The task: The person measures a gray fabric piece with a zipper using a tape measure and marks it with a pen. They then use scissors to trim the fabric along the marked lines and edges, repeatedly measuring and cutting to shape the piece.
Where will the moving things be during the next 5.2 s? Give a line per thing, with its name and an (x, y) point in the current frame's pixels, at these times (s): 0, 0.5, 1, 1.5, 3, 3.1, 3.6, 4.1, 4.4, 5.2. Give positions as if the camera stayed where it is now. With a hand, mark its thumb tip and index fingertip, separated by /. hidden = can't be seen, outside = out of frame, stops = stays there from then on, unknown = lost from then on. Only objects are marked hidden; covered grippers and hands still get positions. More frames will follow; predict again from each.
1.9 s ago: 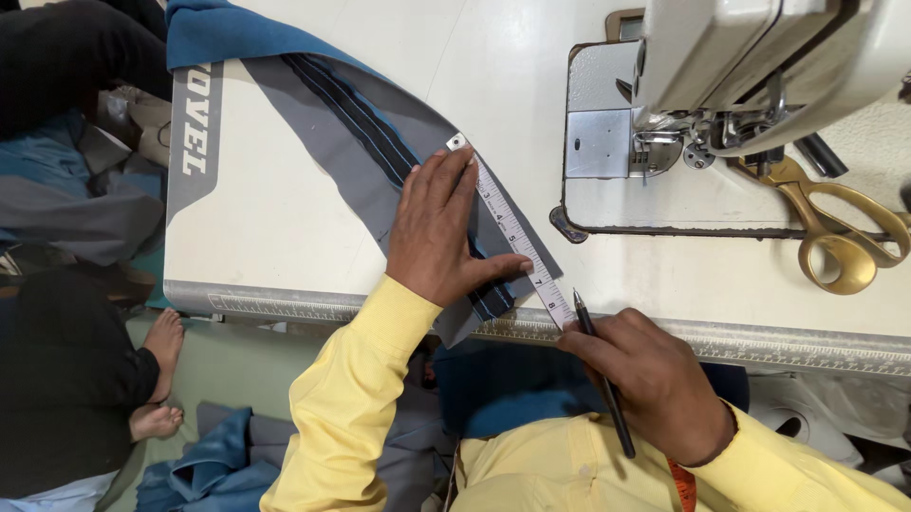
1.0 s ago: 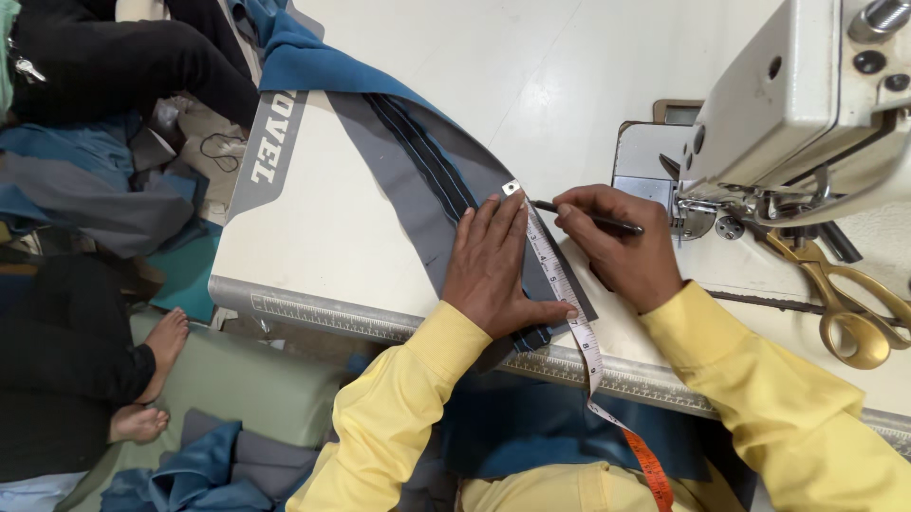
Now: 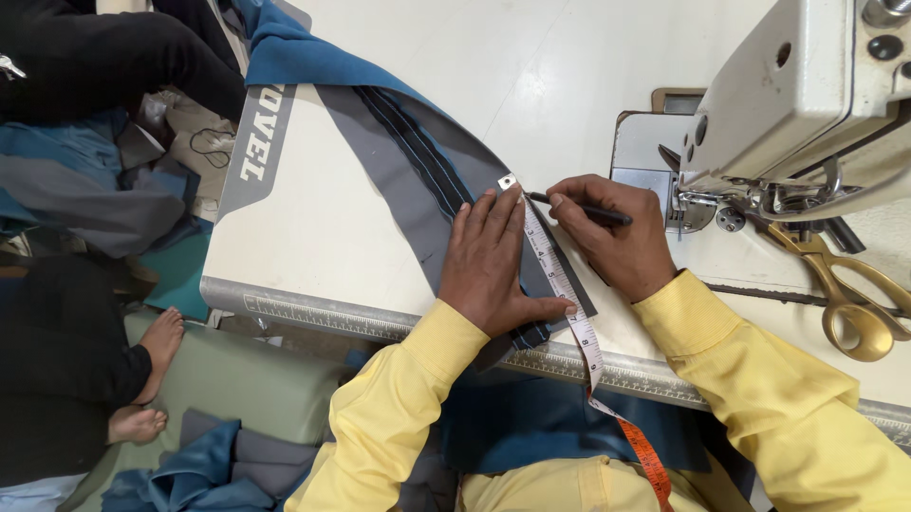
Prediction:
white and orange tape measure: (574, 310) (573, 309) (574, 308) (578, 319) (577, 385) (547, 391) (507, 351) (504, 335) (504, 333) (511, 343)
black pen: (579, 208) (575, 205) (594, 243) (667, 351) (644, 440) (638, 470) (583, 447) (584, 435) (591, 428) (582, 426)
left hand: (572, 316)/(515, 195) (573, 314)/(517, 194) (572, 313)/(517, 194) (571, 313)/(516, 196) (552, 340)/(574, 337) (495, 342)/(508, 330) (428, 257)/(423, 237) (437, 253)/(419, 224) (435, 257)/(412, 223) (493, 324)/(431, 248)
right hand: (555, 201)/(551, 192) (551, 201)/(550, 191) (563, 233)/(568, 227) (634, 335)/(636, 332) (628, 476)/(661, 474) (615, 480)/(636, 479) (577, 448)/(563, 438) (574, 439)/(563, 427) (578, 429)/(573, 415) (579, 434)/(565, 413)

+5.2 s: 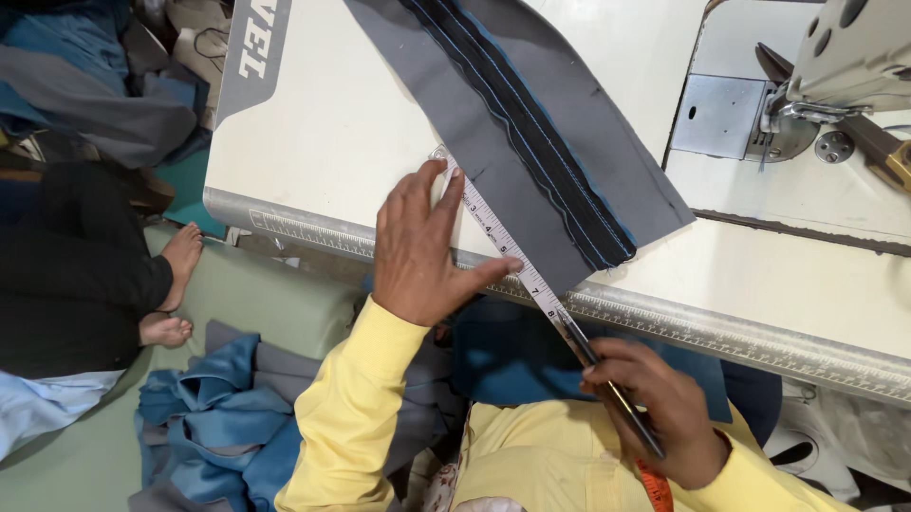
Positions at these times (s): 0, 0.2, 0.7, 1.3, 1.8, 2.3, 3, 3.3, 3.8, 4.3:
white and orange tape measure: (538, 289) (537, 290) (535, 289) (530, 294) (523, 296) (523, 296) (525, 294) (526, 296) (527, 306) (538, 311)
black pen: (611, 384) (607, 378) (604, 367) (652, 361) (533, 225) (514, 213) (517, 210) (507, 208) (532, 270) (583, 334)
left hand: (520, 266)/(453, 173) (524, 280)/(453, 167) (528, 280)/(450, 171) (535, 288)/(449, 170) (533, 291)/(443, 171) (537, 291)/(444, 173) (538, 287)/(449, 171) (538, 293)/(451, 174) (541, 283)/(453, 174) (543, 297)/(460, 175)
right hand: (605, 393)/(592, 369) (598, 382)/(593, 362) (592, 371)/(589, 350) (638, 355)/(622, 331) (520, 226)/(517, 200) (503, 215)/(500, 191) (504, 212)/(501, 191) (494, 214)/(492, 190) (521, 272)/(518, 252) (576, 336)/(571, 313)

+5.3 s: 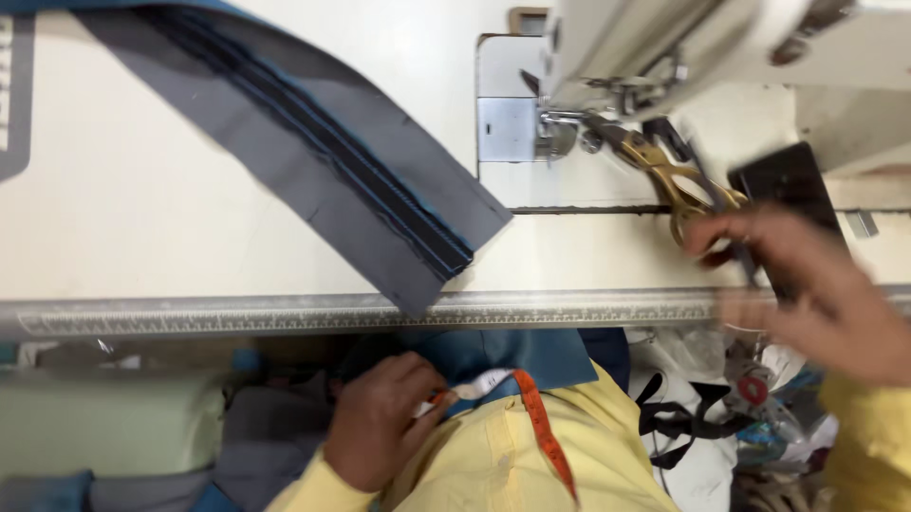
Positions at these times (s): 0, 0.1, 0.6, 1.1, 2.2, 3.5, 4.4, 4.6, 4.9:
white and orange tape measure: (524, 381) (538, 380) (507, 402) (444, 436) stops
black pen: (722, 206) (741, 132) (697, 139) (697, 139) hidden hidden hidden hidden hidden
gold-handled scissors: (652, 162) (652, 162) (652, 162) (663, 150) (513, 368) (492, 359) (495, 348) (494, 346) (488, 342)
gray and blue fabric piece with zipper: (306, 117) (306, 117) (306, 117) (319, 115) (342, 118) (349, 127) stops
left hand: (446, 392)/(431, 388) (466, 375)/(450, 375) (438, 385)/(430, 362) (413, 329)/(396, 303) (404, 312)/(421, 312) (421, 313)/(426, 316) stops
right hand: (700, 281)/(696, 242) (743, 197)/(730, 177) (702, 189)/(700, 176) (711, 231)/(710, 194) (548, 407)/(552, 417) (518, 391)/(532, 412) (518, 381)/(542, 400) stops

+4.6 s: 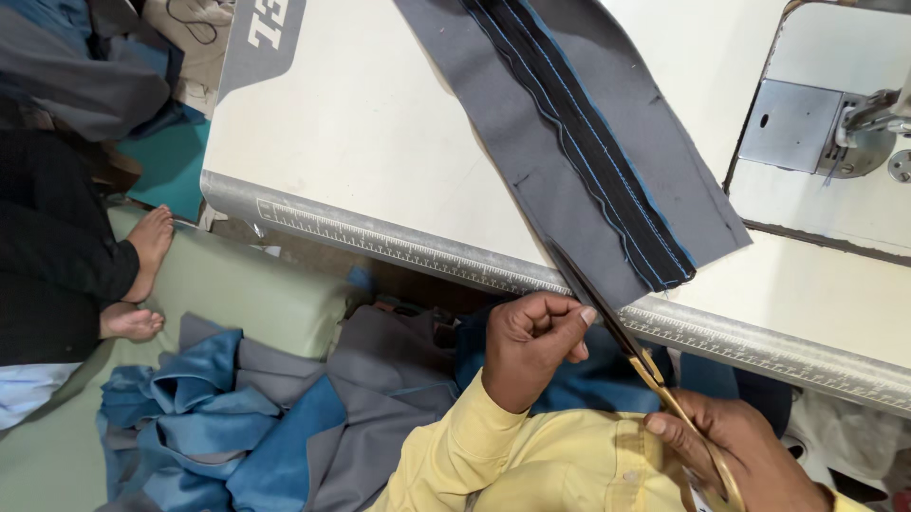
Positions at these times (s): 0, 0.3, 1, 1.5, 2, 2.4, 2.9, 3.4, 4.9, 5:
gold-handled scissors: (648, 371) (644, 366) (625, 336) (625, 332) (613, 311) (601, 294) (601, 292) (593, 281) (746, 449) (762, 475)
gray and blue fabric piece with zipper: (559, 97) (559, 98) (561, 92) (558, 88) (560, 94) (556, 95) (557, 96) (556, 99) (500, 96) (501, 92)
left hand: (588, 314)/(589, 318) (588, 315)/(590, 320) (587, 317)/(589, 321) (587, 316)/(589, 321) (586, 320)/(587, 322) (586, 320)/(587, 326) (588, 323)/(588, 328) (588, 324)/(585, 331) (640, 316)/(650, 282) (643, 307)/(651, 286)
right hand: (652, 413)/(670, 442) (650, 409)/(668, 440) (630, 372)/(658, 418) (628, 382)/(649, 410) (632, 353)/(652, 392) (611, 329)/(622, 364) (608, 333)/(614, 365) (596, 314)/(607, 358) outside/(748, 503) outside/(755, 511)

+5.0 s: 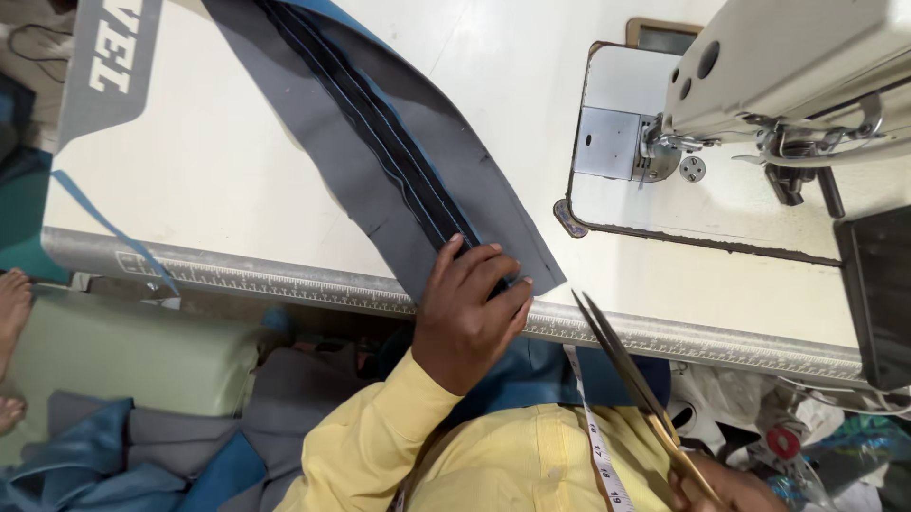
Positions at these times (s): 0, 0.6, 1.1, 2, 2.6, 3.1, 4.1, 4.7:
gold-handled scissors: (663, 430) (627, 389) (629, 384) (630, 392) (624, 386) (625, 386) (616, 356) (614, 371)
gray and blue fabric piece with zipper: (367, 117) (380, 122) (384, 113) (382, 102) (375, 101) (376, 117) (390, 133) (397, 144)
left hand: (524, 302)/(526, 282) (526, 306)/(530, 289) (576, 263)/(580, 257) (575, 269)/(593, 274) (577, 265)/(599, 274) (580, 263)/(603, 273) (587, 264)/(608, 275) (622, 293)/(623, 289)
right hand: (685, 483)/(665, 462) (633, 434)/(631, 441) (638, 431)/(632, 451) (643, 440)/(621, 416) (629, 428)/(607, 427) (625, 425)/(619, 437) (618, 393)/(634, 428) (615, 411)/(620, 431)

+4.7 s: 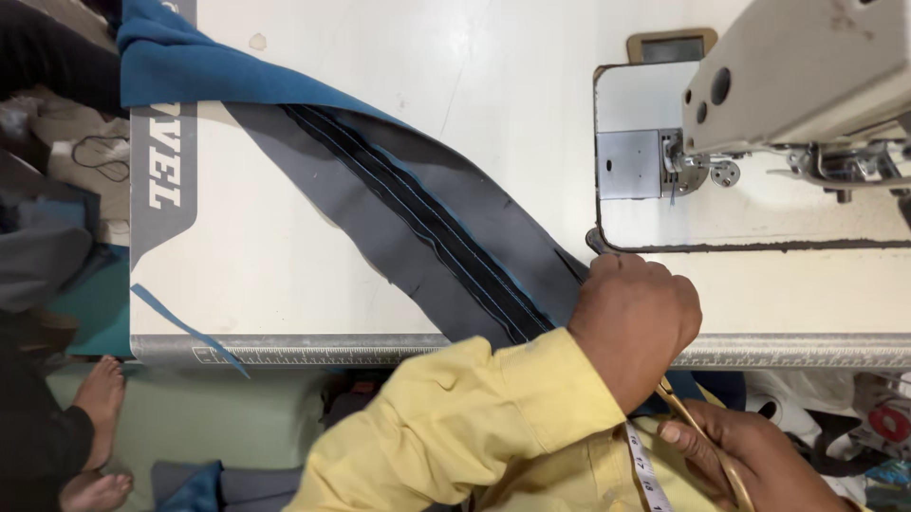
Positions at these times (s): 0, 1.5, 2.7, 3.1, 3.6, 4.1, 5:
white and orange tape measure: (642, 466) (642, 466) (642, 466) (642, 466) (642, 466) (693, 481) (632, 365)
gold-handled scissors: (658, 381) (647, 343) (630, 315) (630, 314) (695, 278) (681, 297) (681, 297)
thin gray fabric strip: hidden (571, 243) (571, 237) (591, 250) hidden hidden hidden
left hand: (655, 321)/(656, 317) (652, 319)/(648, 307) (663, 303)/(662, 293) (679, 353)/(682, 335) (301, 451)/(281, 413) (625, 394)/(643, 382) (497, 443)/(495, 430)
right hand: (665, 425)/(673, 442) (661, 382)/(678, 401) (668, 366)/(685, 389) (661, 358)/(655, 377) (717, 318)/(729, 291) (661, 452)/(657, 424) (809, 360)/(775, 340)

